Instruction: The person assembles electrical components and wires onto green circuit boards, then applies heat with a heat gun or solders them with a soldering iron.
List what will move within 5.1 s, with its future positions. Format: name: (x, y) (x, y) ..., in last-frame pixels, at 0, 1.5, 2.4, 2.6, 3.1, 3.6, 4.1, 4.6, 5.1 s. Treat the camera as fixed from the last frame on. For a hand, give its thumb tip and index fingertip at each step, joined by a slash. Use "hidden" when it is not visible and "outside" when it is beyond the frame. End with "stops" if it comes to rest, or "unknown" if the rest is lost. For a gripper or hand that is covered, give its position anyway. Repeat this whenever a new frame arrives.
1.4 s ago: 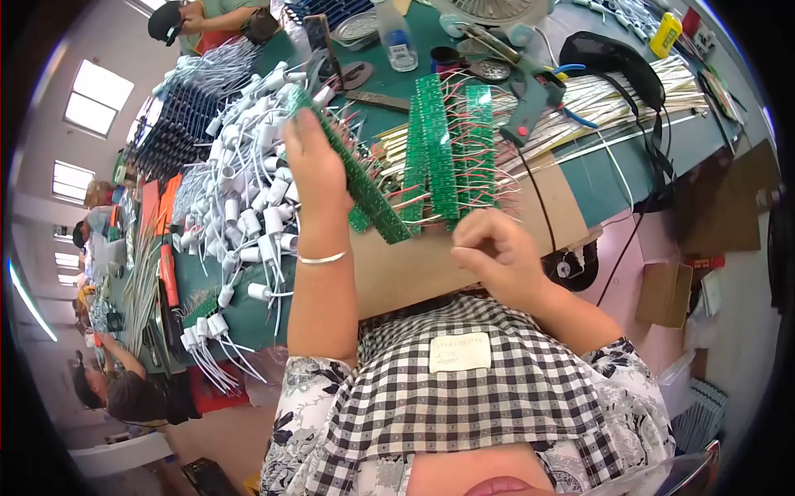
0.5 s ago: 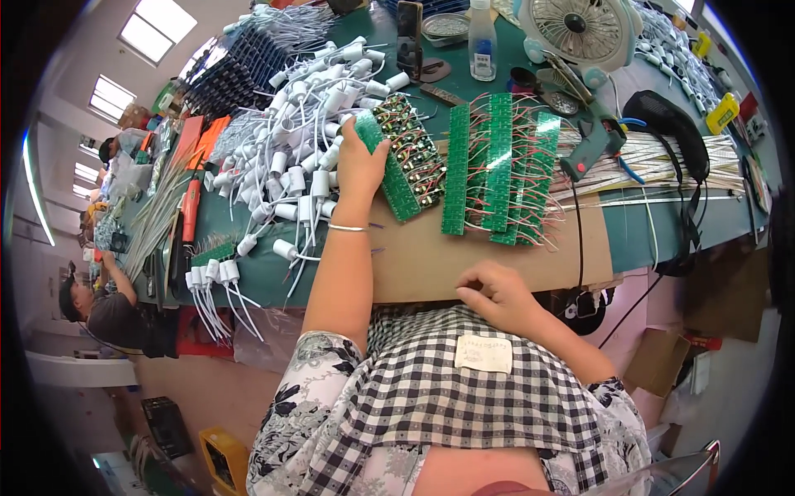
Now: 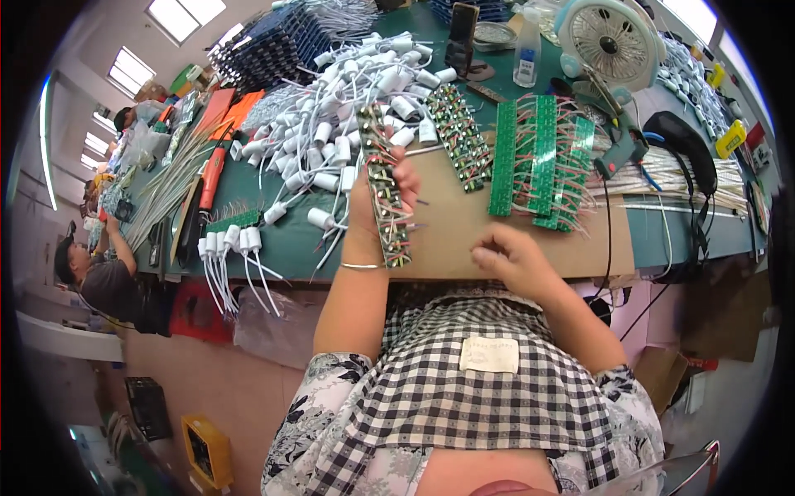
green circuit board strip with wires: (384, 186) (422, 237) (372, 182) (388, 197) (422, 203) (419, 182) (402, 201) (413, 194) (424, 179)
left hand: (371, 149)/(389, 131) (404, 177)/(437, 191) (368, 152)/(372, 165) (379, 147)/(402, 162) (409, 155)/(439, 160) (410, 152)/(413, 164) (410, 167)/(417, 159) (395, 142)/(425, 156) (414, 144)/(413, 158)
right hand: (475, 254)/(475, 249) (435, 214)/(435, 191) (480, 151)/(478, 165) (445, 178)/(442, 171) (429, 208)/(435, 195) (467, 197)/(475, 207) (426, 215)/(424, 185) (447, 202)/(442, 186) (436, 193)/(440, 190)

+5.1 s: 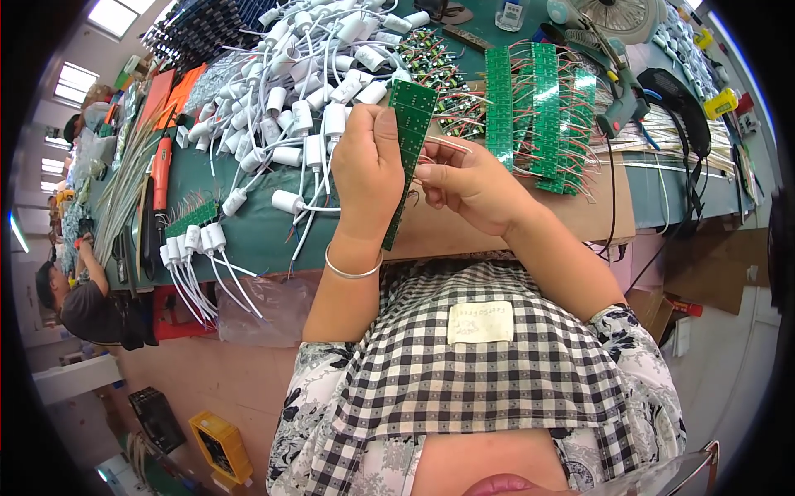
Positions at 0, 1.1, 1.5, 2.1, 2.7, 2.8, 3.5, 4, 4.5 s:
green circuit board strip with wires: (406, 155) (395, 162) (383, 157) (355, 164) (392, 150) (407, 139) (380, 123) (402, 115) (356, 131)
left hand: (388, 108)/(386, 124) (362, 101)/(379, 116) (338, 93)/(365, 102) (309, 100)/(336, 108) (350, 99)/(396, 98) (371, 106)/(419, 107) (345, 94)/(383, 101) (381, 99)/(398, 106) (318, 98)/(352, 102)
right hand: (419, 166)/(421, 161) (423, 168)/(419, 163) (426, 181)/(418, 172) (466, 158)/(455, 163) (417, 209)/(420, 207) (424, 195)/(426, 195) (418, 223)/(411, 156) (414, 207)/(422, 201) (468, 167)/(458, 156)

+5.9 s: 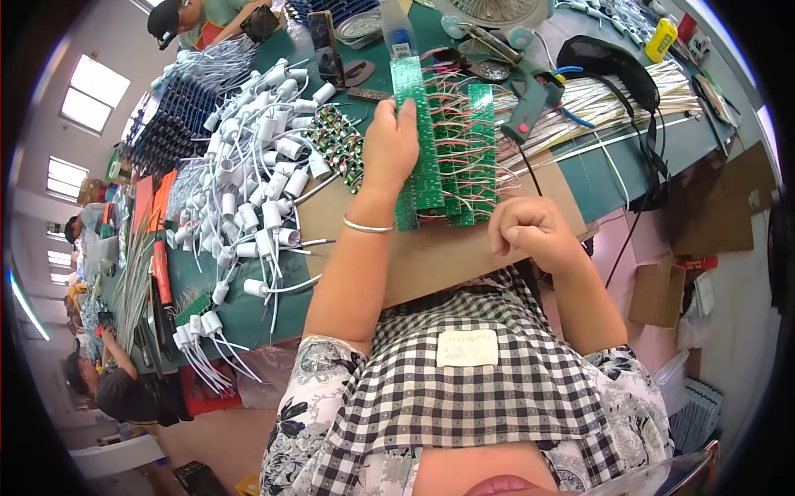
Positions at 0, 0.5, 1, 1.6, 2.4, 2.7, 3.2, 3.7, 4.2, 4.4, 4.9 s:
green circuit board strip with wires: hidden (400, 137) (376, 154) stops
green circuit board strip with wires: (415, 143) (432, 129) stops
green circuit board strip with wires: (334, 151) (334, 151) (355, 162) (324, 171) (335, 255) (344, 254) (335, 226) (333, 228) (350, 245) (348, 238) (321, 270)
left hand: (412, 102)/(406, 110) (401, 173)/(382, 150) (346, 155)/(333, 152) (335, 177)/(319, 156) (313, 224)/(351, 204) (336, 223)/(353, 200) (365, 218)/(344, 190) (361, 205)/(332, 185) (335, 196)/(355, 183) (338, 194)/(349, 190) (303, 212)/(319, 204)
right hand: (508, 234)/(510, 246) (424, 250)/(413, 241) (446, 233)/(439, 220) (405, 248)/(395, 201) (386, 236)/(390, 198) (352, 221)/(348, 178) (362, 190)/(373, 186) (363, 162)/(368, 153) (349, 167)/(354, 174) (357, 162)/(360, 169) (354, 214)/(350, 198)

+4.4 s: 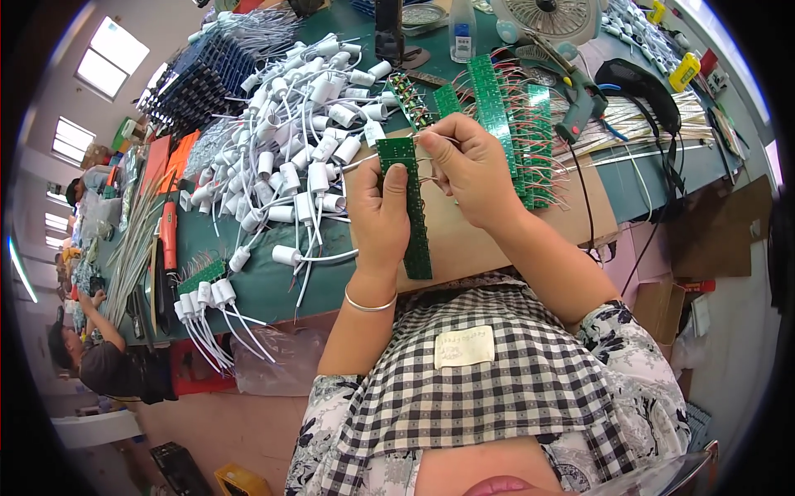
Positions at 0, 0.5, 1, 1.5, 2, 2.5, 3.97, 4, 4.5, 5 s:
green circuit board strip with wires: (409, 207) (374, 238) (396, 236) (423, 232) (417, 233) (394, 233) (409, 232) (410, 233) (405, 230) (406, 222)
left hand: (394, 166)/(400, 165) (350, 180)/(370, 174) (377, 175)/(398, 158) (382, 174)/(410, 178) (390, 168)/(410, 168) (360, 168)/(380, 177) (373, 167)/(395, 174) (373, 167)/(397, 174) (369, 163)/(393, 160) (370, 157)/(388, 167)
right hand: (423, 135)/(422, 143) (412, 186)/(407, 170) (389, 189)/(393, 182) (417, 164)/(428, 160) (409, 171)/(417, 165) (425, 210)/(410, 189) (421, 223)/(411, 208) (421, 223)/(411, 207) (410, 226)/(411, 210) (409, 216)/(419, 209)

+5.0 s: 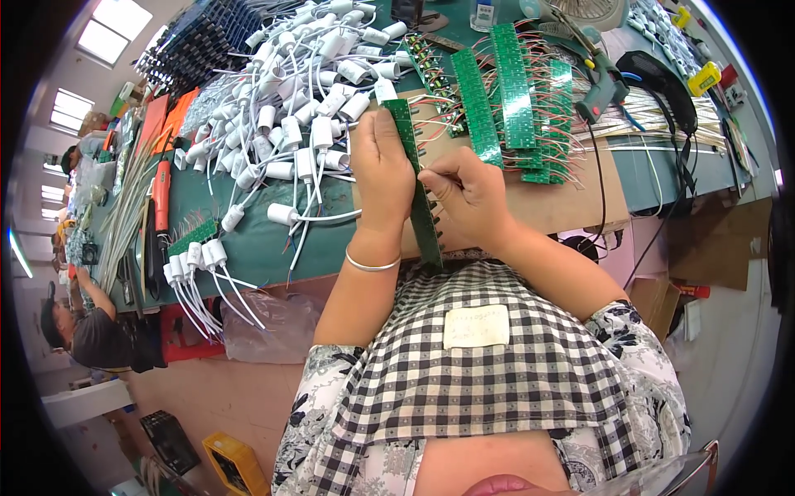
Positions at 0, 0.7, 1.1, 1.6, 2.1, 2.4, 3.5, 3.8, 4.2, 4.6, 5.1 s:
green circuit board strip with wires: (415, 184) (398, 173) (415, 158) (370, 172) (394, 168) (391, 152) (368, 163) (350, 145) (362, 154) (337, 144) (396, 136)
left hand: (380, 112)/(399, 125) (351, 109)/(382, 107) (383, 122)/(414, 130) (364, 144)/(373, 141) (371, 124)/(396, 136) (353, 114)/(389, 113) (345, 125)/(368, 128) (316, 114)/(336, 121) (330, 112)/(358, 121) (298, 119)/(325, 126) (358, 99)/(377, 106)
right hand: (419, 177)/(431, 170) (406, 206)/(406, 164) (424, 167)/(425, 148) (429, 172)/(421, 151) (423, 181)/(425, 171) (447, 186)/(439, 144) (403, 207)/(405, 210) (436, 185)/(453, 195) (403, 222)/(405, 200) (425, 222)/(433, 204) (439, 189)/(440, 168)

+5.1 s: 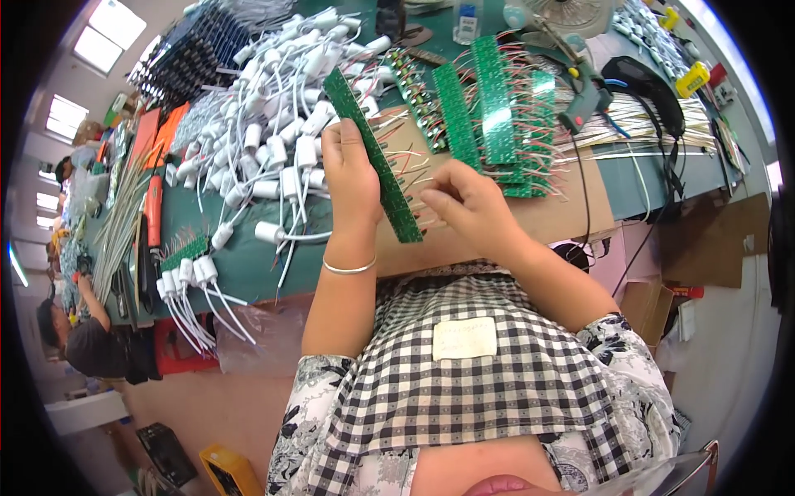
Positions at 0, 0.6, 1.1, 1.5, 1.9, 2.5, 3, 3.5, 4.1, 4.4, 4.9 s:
green circuit board strip with wires: (375, 157) (493, 111) (494, 98) (491, 100) (482, 112) (460, 114) stops
green circuit board strip with wires: (416, 100) (416, 100) (416, 100) (416, 100) (416, 100) (411, 109) (384, 104) (376, 164) (410, 131) (418, 132) (420, 135)
left hand: (340, 120)/(359, 126) (486, 87)/(470, 70) (482, 93)/(483, 70) (479, 96)/(478, 72) (467, 87)/(459, 68) (410, 81)/(378, 66) (364, 81)/(363, 66) (337, 126)/(368, 108) (411, 155)/(398, 122) (422, 157)/(403, 124) (429, 156)/(414, 127)
right hand: (420, 207)/(421, 186) (534, 178)/(535, 167) (527, 100)/(537, 97) (511, 111)/(529, 121) (540, 127)/(550, 128) (433, 232)/(431, 217) (430, 181)/(434, 129) (395, 217)/(396, 167) (417, 138)/(416, 99) (444, 132)/(441, 117) (448, 126)/(453, 110)

